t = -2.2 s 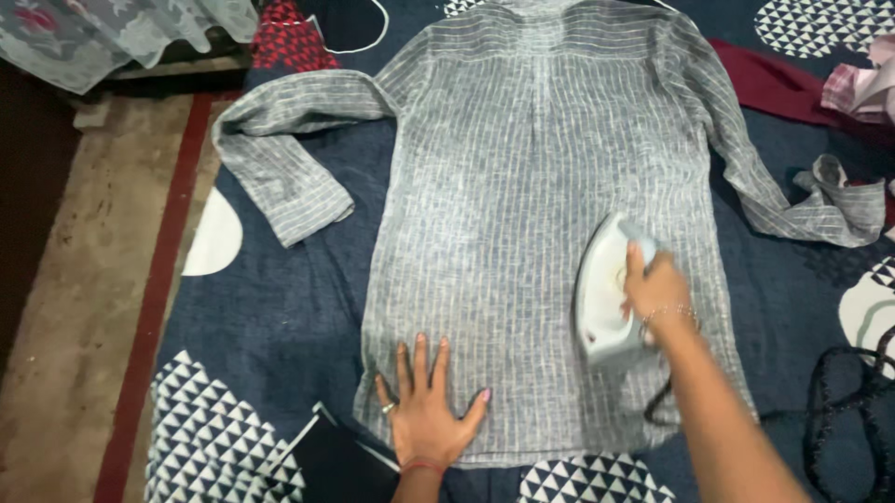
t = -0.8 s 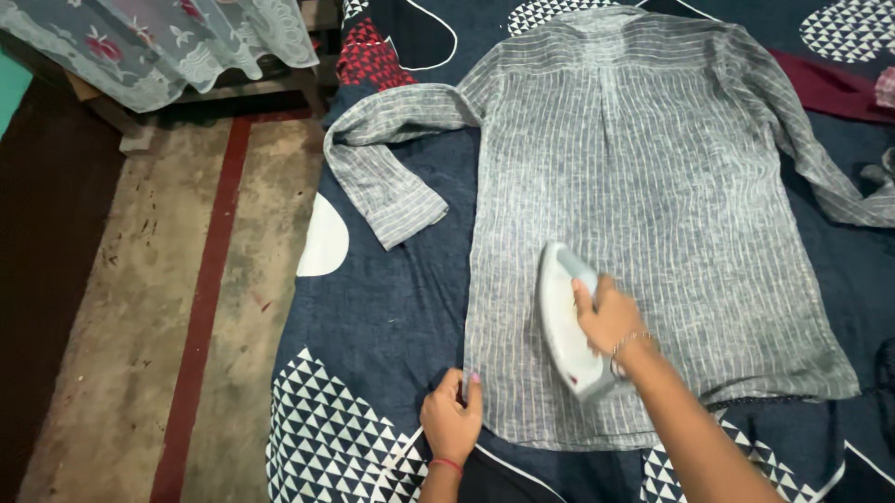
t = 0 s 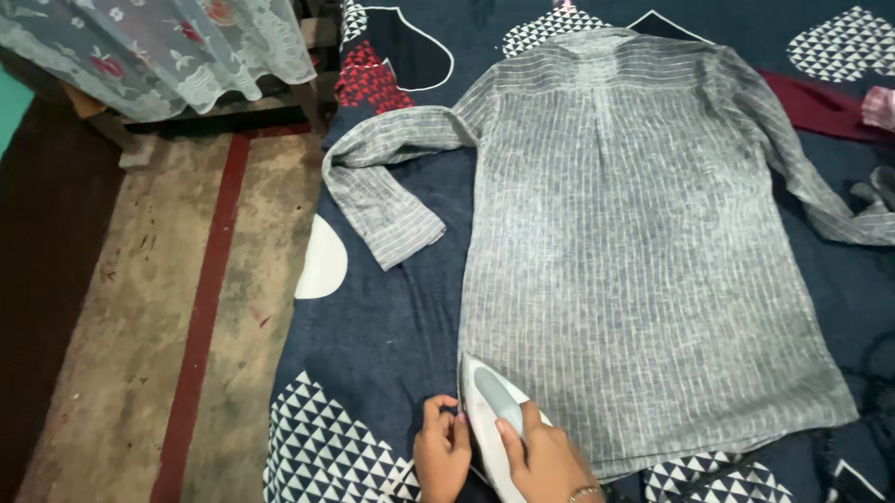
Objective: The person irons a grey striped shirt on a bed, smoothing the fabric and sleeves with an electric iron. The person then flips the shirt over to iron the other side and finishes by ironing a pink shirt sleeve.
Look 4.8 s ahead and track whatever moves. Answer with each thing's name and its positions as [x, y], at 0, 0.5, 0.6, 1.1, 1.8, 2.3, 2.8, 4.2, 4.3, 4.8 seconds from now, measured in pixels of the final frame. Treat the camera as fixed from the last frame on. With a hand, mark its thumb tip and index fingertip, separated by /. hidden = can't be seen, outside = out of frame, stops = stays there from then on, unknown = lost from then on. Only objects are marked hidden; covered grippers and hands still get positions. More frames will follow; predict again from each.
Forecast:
white and grey electric iron: [499, 423] [571, 429] [606, 431] [733, 438] [686, 365] [636, 353] [618, 270] [520, 239] [532, 243] [520, 141]
left hand: [460, 415]/[453, 403] [478, 392]/[480, 379] [524, 363]/[513, 339] [549, 370]/[527, 325] [543, 380]/[524, 335] [542, 381]/[525, 332] [591, 316]/[579, 312] [543, 231]/[533, 227] [552, 242]/[547, 235] [533, 121]/[530, 135]
right hand: [504, 420]/[523, 406] [577, 421]/[600, 409] [614, 423]/[638, 422] [757, 410]/[783, 435] [706, 325]/[727, 349] [639, 335]/[653, 339] [619, 238]/[629, 252] [603, 242]/[619, 231] [587, 209]/[605, 187] [568, 188]/[562, 171]

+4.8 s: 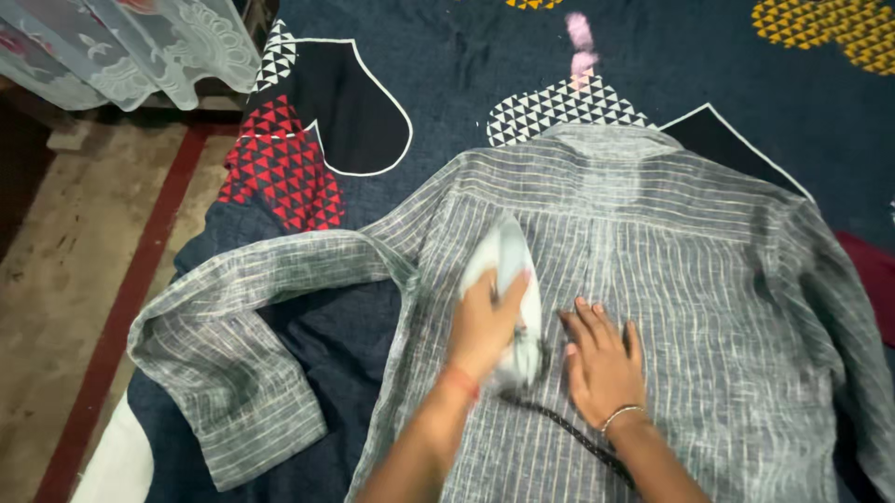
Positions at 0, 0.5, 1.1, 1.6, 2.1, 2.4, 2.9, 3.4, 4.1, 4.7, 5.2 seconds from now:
white and grey electric iron: [503, 296] [512, 184] [506, 192] [611, 231] [660, 336] [697, 212] [723, 311] [780, 447] outside outside [647, 368]
left hand: [526, 276]/[521, 281] [527, 160]/[523, 150] [520, 173]/[522, 162] [630, 226]/[617, 208] [684, 338]/[670, 310] [737, 195]/[714, 182] [763, 311]/[729, 281] [841, 489]/[782, 425] outside outside/[724, 498] [670, 366]/[643, 335]
right hand: [569, 345]/[565, 312] [595, 316]/[618, 261] [649, 327]/[691, 275] [669, 326]/[704, 279] [720, 317]/[750, 277] [715, 307]/[722, 273] [825, 253]/[848, 257] [863, 251]/outside [831, 453]/[840, 454] outside/[806, 496] outside/[771, 486]

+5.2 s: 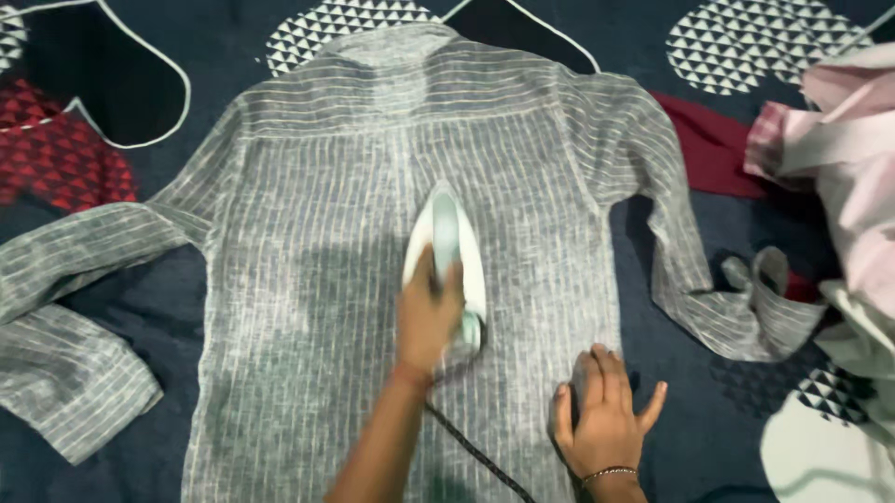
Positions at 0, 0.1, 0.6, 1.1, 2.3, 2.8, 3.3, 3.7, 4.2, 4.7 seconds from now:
white and grey electric iron: [445, 268] [445, 350] [351, 261] [316, 309] [262, 439] [337, 484] [619, 478] outside outside outside
left hand: [457, 261]/[442, 239] [454, 371]/[435, 340] [357, 256]/[334, 237] [327, 312]/[301, 292] [278, 440]/[259, 409] [343, 492]/[341, 450] outside/[625, 455] outside outside [879, 468]/outside
right hand: [563, 386]/[586, 346] [539, 360]/[563, 322] [484, 332]/[512, 292] [410, 348]/[447, 291] [441, 352]/[472, 289] [441, 395]/[474, 313] outside/[691, 432] [884, 478]/[862, 412] [870, 502]/[842, 468] outside/[767, 470]

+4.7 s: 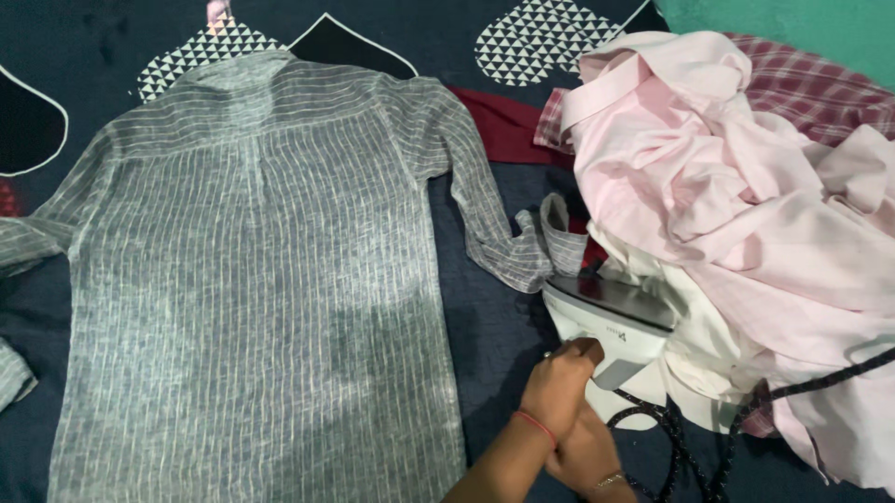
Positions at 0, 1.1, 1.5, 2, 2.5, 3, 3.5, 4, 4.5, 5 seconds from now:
white and grey electric iron: [610, 328] [638, 330] stops
grey striped shirt: [259, 293] [263, 268] [262, 274] [259, 282] [259, 275] [265, 283] [288, 283] [282, 299] [300, 292] [286, 283]
left hand: [582, 370]/[595, 356] [433, 299]/[450, 283] [383, 267]/[380, 254] [308, 317]/[334, 302] [332, 336]/[344, 356] [297, 332]/[298, 343] [293, 370]/[320, 366] [298, 379]/[295, 390] [260, 420]/[263, 418] [260, 394]/[266, 376]
right hand: [539, 434]/[535, 395] [522, 191]/[524, 188] [431, 279]/[430, 276] [383, 313]/[376, 304] [354, 348]/[391, 300] [315, 410]/[292, 371] [362, 375]/[358, 359] [391, 356]/[379, 376] [384, 374]/[386, 385] [376, 289]/[374, 286]

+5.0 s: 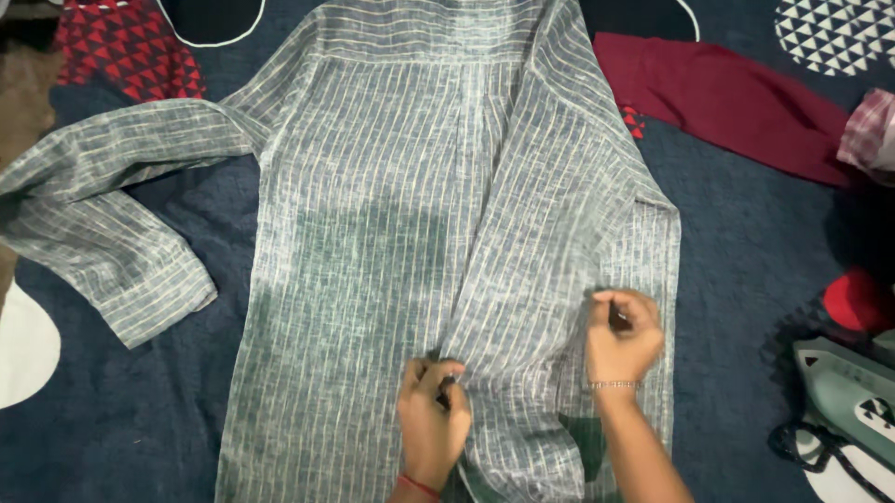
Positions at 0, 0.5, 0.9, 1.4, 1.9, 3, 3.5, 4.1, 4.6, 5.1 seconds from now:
grey striped shirt: [459, 251] [455, 217] [455, 217] [455, 217] [458, 206] [439, 226] [464, 256] hidden hidden hidden
left hand: [449, 385]/[458, 366] [565, 261]/[579, 224] [598, 123]/[606, 90] [600, 105]/[587, 51] [572, 152]/[551, 131] [488, 94]/[483, 85] outside unknown
right hand: [600, 299]/[599, 296] [628, 214]/[646, 175] [614, 222]/[640, 182] [609, 225]/[651, 185] [638, 221]/[642, 200] [618, 225]/[622, 185] [650, 176]/[668, 138] [557, 167]/[569, 114] unknown

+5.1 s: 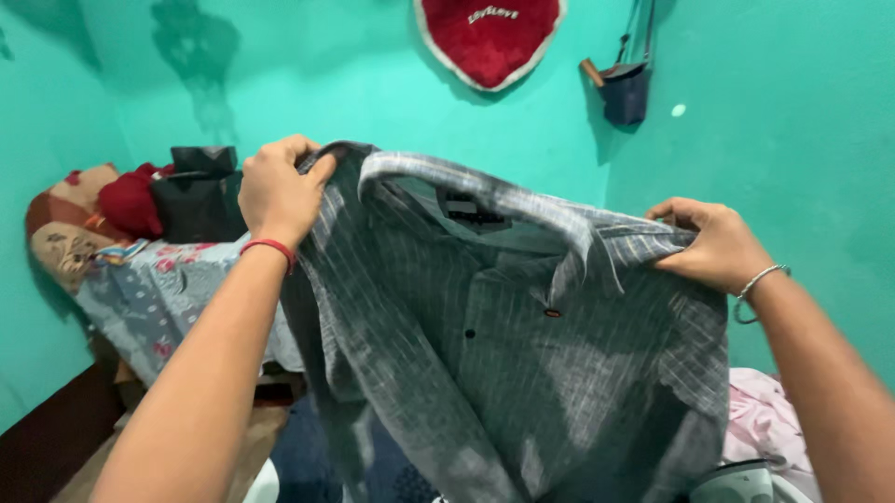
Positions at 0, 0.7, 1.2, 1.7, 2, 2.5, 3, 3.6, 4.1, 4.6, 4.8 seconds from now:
grey striped shirt: [517, 356] [525, 368] [543, 389] [501, 392] [476, 393] [520, 384] [533, 383] [540, 477] [519, 435] [517, 414] [515, 397]
left hand: [334, 155]/[320, 154] [393, 178]/[396, 173] [396, 254]/[362, 253] [279, 212]/[283, 202] [272, 187]/[274, 171] [103, 118]/[152, 106] [342, 220]/[363, 212] [458, 409]/[454, 381] [451, 365]/[446, 338] [463, 346]/[453, 327] [468, 332]/[462, 330]
right hand: [643, 263]/[646, 227] [725, 166]/[731, 167] [753, 183]/[784, 221] [735, 255]/[736, 241] [712, 279]/[728, 280] [853, 195]/[861, 191] [692, 258]/[679, 240] [625, 421]/[625, 382] [582, 385]/[593, 359] [570, 362]/[568, 337] [558, 341]/[558, 335]

